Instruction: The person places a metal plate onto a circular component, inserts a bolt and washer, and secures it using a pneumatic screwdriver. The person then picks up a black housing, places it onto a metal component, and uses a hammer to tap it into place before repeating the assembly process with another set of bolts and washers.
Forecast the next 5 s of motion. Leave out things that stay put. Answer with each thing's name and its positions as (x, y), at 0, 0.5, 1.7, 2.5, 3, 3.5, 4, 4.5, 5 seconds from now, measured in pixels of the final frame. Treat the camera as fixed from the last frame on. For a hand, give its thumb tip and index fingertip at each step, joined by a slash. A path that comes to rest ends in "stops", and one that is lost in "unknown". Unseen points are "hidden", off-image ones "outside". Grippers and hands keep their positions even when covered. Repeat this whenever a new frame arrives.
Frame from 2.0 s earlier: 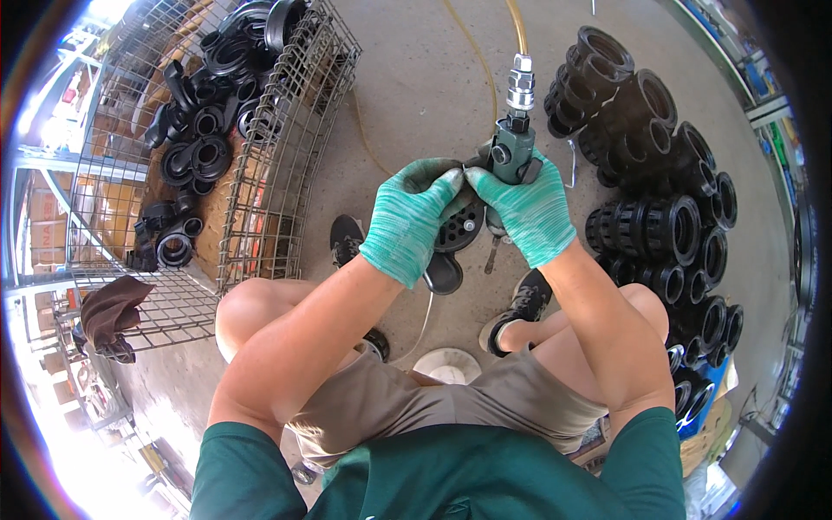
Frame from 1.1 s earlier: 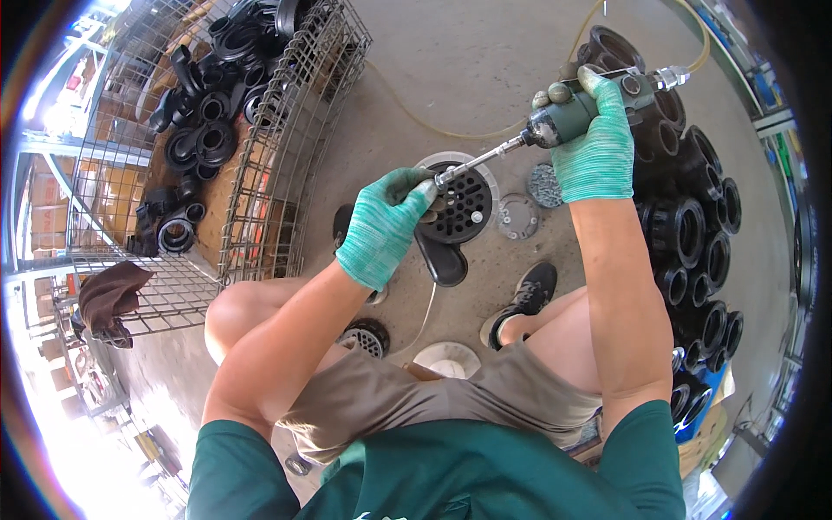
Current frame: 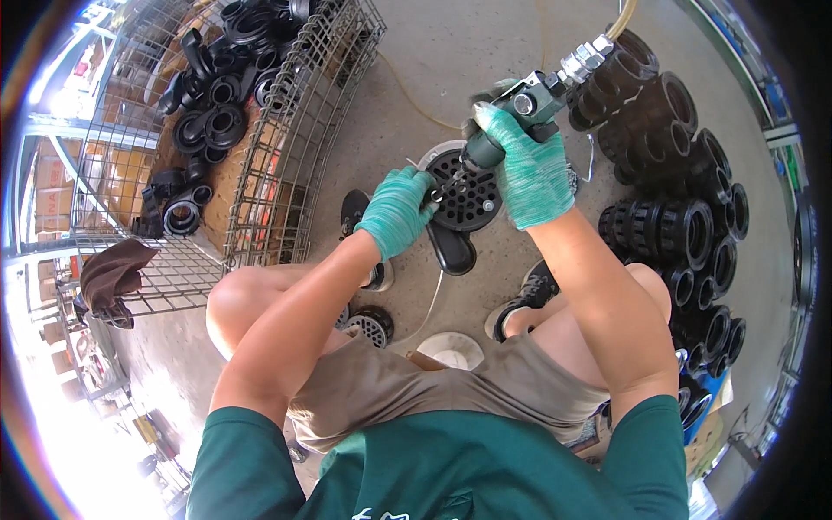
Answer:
green pneumatic screwdriver: (510, 120) (489, 135) (430, 166) (425, 168) (426, 165) (421, 170) (420, 164) (548, 140) (563, 148)
left hand: (430, 205)/(432, 186) (435, 211)/(435, 190) (451, 216)/(448, 173) (455, 217)/(451, 179) (451, 213)/(451, 182) (454, 214)/(454, 187) (449, 212)/(449, 191) (445, 206)/(442, 188) (480, 215)/(483, 199)
right hand: (484, 112)/(495, 93) (453, 145)/(459, 120) (406, 198)/(393, 171) (404, 204)/(394, 173) (402, 202)/(388, 171) (399, 207)/(387, 178) (397, 203)/(383, 174) (503, 156)/(505, 122) (520, 158)/(525, 125)

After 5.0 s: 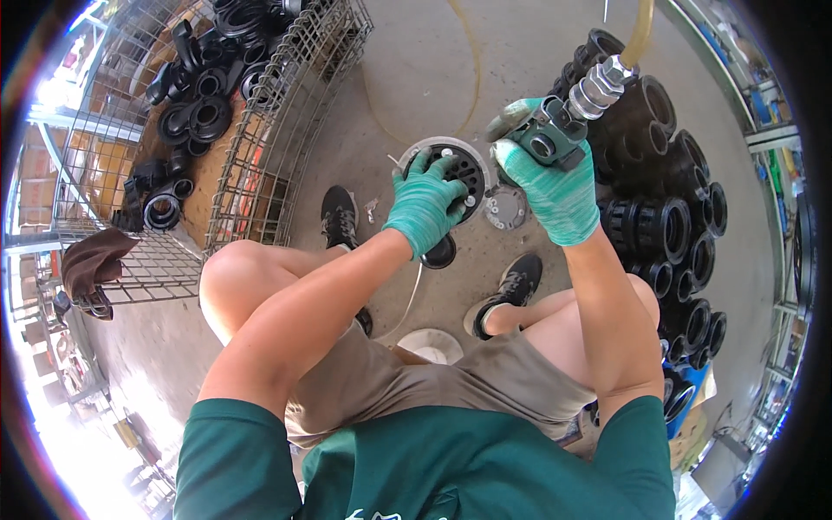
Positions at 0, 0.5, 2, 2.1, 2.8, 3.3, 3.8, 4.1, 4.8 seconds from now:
green pneumatic screwdriver: (543, 138) (515, 148) (558, 120) (563, 117) (543, 153) (535, 184) (512, 194) (482, 228) (472, 238)
left hand: (460, 209)/(462, 193) (462, 209)/(461, 189) (463, 205)/(457, 192) (461, 205)/(454, 193) (423, 158)/(422, 143) (441, 162)/(440, 147) (439, 160)/(436, 147) (441, 164)/(442, 146) (439, 158)/(444, 139)
right hand: (502, 147)/(507, 116) (473, 159)/(479, 124) (514, 129)/(518, 99) (517, 129)/(523, 100) (524, 142)/(529, 141) (519, 179)/(525, 167) (496, 206)/(511, 194) (470, 237)/(485, 224) (475, 240)/(479, 234)

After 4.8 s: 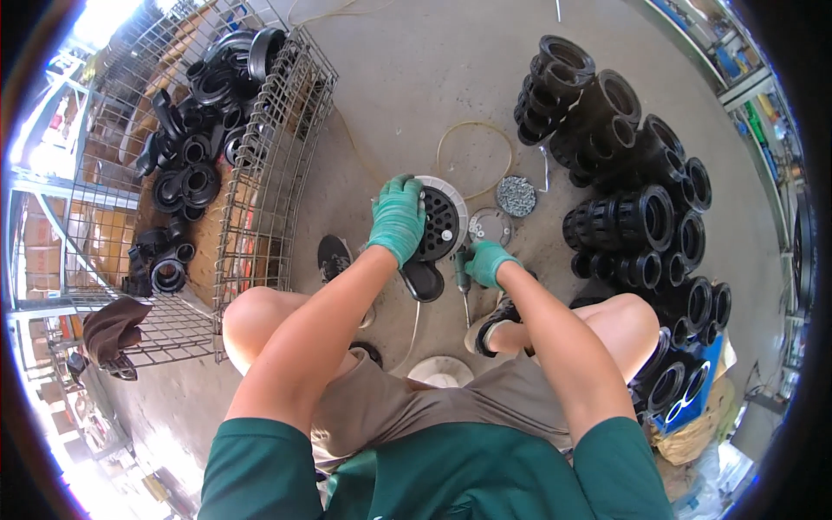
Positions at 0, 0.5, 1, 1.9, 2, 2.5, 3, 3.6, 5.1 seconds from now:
black pump housing with perforated cover: (432, 231) (437, 234) (431, 231) (431, 228) (428, 228) (442, 190) (568, 200) (747, 317) hidden
left hand: (417, 199)/(418, 180) (444, 237)/(445, 227) (432, 235)/(435, 226) (443, 253)/(435, 183) (432, 237)/(419, 171) (409, 159)/(436, 154) (562, 207)/(496, 76) (603, 177)/(569, 89) (339, 70)/(325, 34)
right hand: (466, 268)/(470, 261) (434, 286)/(449, 266) (420, 287)/(434, 269) (419, 280)/(418, 269) (417, 273)/(420, 262) (464, 211)/(478, 169) (590, 276)/(562, 220) (706, 359)/(724, 325) (702, 230)/(704, 205)

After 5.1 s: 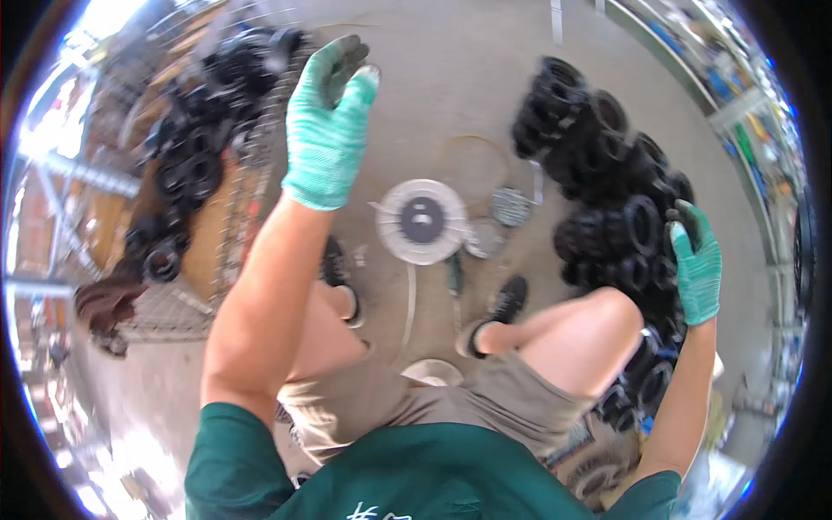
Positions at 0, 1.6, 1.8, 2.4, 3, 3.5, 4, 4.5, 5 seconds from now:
black pump housing: hidden (252, 127) (202, 127) (393, 248) (423, 230) (421, 236) (421, 236) (414, 235) (414, 235)
left hand: (370, 70)/(358, 39) (248, 165)/(248, 141) (208, 149)/(185, 130) (370, 243)/(414, 224) (414, 203)/(422, 163) (408, 213)/(403, 189) (415, 214)/(411, 188) (414, 167)/(395, 137) (258, 384)/(255, 371)
right hand: (677, 224)/(679, 203) (458, 239)/(453, 222) (445, 232)/(438, 209) (437, 263)/(443, 234) (432, 262)/(431, 253) (438, 258)/(444, 246) (449, 241)/(447, 239) (475, 228)/(474, 224) (509, 169)/(500, 163)

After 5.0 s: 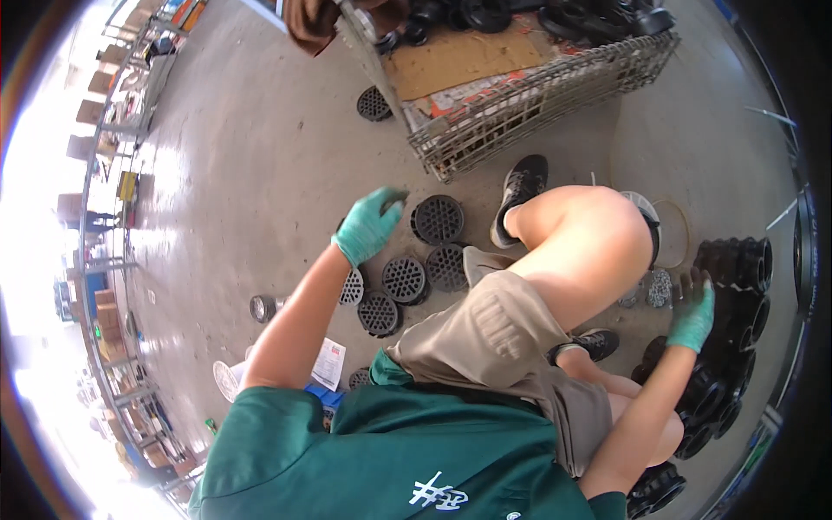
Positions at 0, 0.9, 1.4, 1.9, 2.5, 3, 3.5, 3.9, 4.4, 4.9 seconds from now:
black perforated round strainer: (438, 220) (438, 220) (438, 220) (438, 220) (441, 216) (417, 221) (399, 190) (678, 301) (653, 279) (665, 283)
black perforated round strainer: (447, 266) (447, 266) (447, 263) (413, 268) hidden hidden (446, 324) hidden hidden hidden
left hand: (399, 205)/(405, 191) (433, 297)/(427, 250) (472, 291)/(487, 279) (425, 301)/(441, 292) (446, 243)/(448, 201) (433, 236)/(426, 197) (359, 262)/(318, 114) (691, 288)/(672, 216) (586, 301)/(691, 263) (592, 299)/(696, 265)
right hand: (709, 280)/(704, 268) (655, 306)/(656, 300) (653, 306)/(651, 296) (651, 311)/(652, 305) (637, 309)/(636, 302) (640, 302)/(640, 296) (707, 307)/(710, 282) (620, 343)/(694, 318) (651, 292)/(653, 267) (676, 294)/(669, 269)

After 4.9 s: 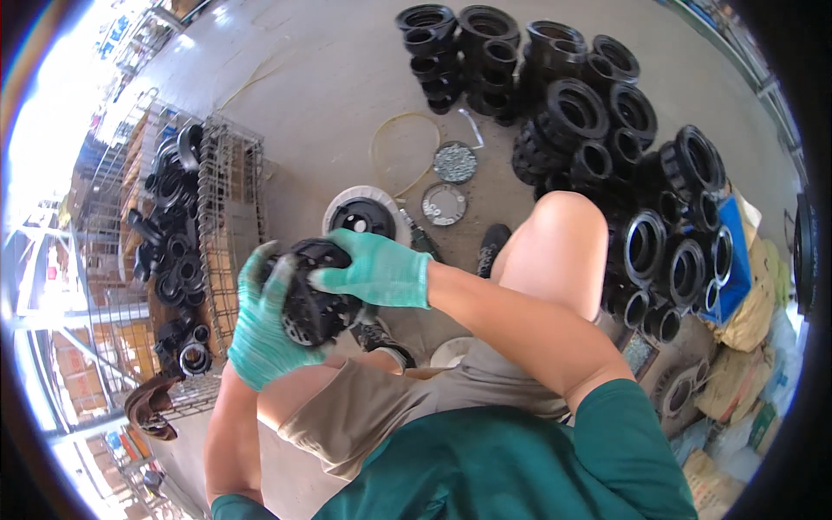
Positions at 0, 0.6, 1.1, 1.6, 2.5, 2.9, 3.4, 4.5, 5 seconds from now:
black perforated round strainer: (309, 291) (231, 233) (246, 247) (263, 242) (270, 248) (273, 242) (275, 255) (276, 252) (273, 245)
wooden-handled hammer: hidden (548, 342) (573, 315) (615, 258) (325, 230) (322, 233) (332, 243) (288, 197) (298, 217)
left hand: (336, 352)/(290, 254) (239, 228)/(214, 205) (259, 259)/(215, 216) (276, 252)/(232, 214) (282, 261)/(243, 220) (283, 258)/(244, 220) (286, 265)/(249, 226) (285, 270)/(247, 223) (281, 266)/(237, 216)
right hand: (317, 282)/(321, 259) (569, 361)/(569, 360) (536, 330)/(542, 327) (614, 264)/(606, 259) (300, 248)/(308, 238) (295, 250)/(309, 243) (311, 262)/(319, 253) (269, 234)/(282, 228) (278, 239)/(288, 228)

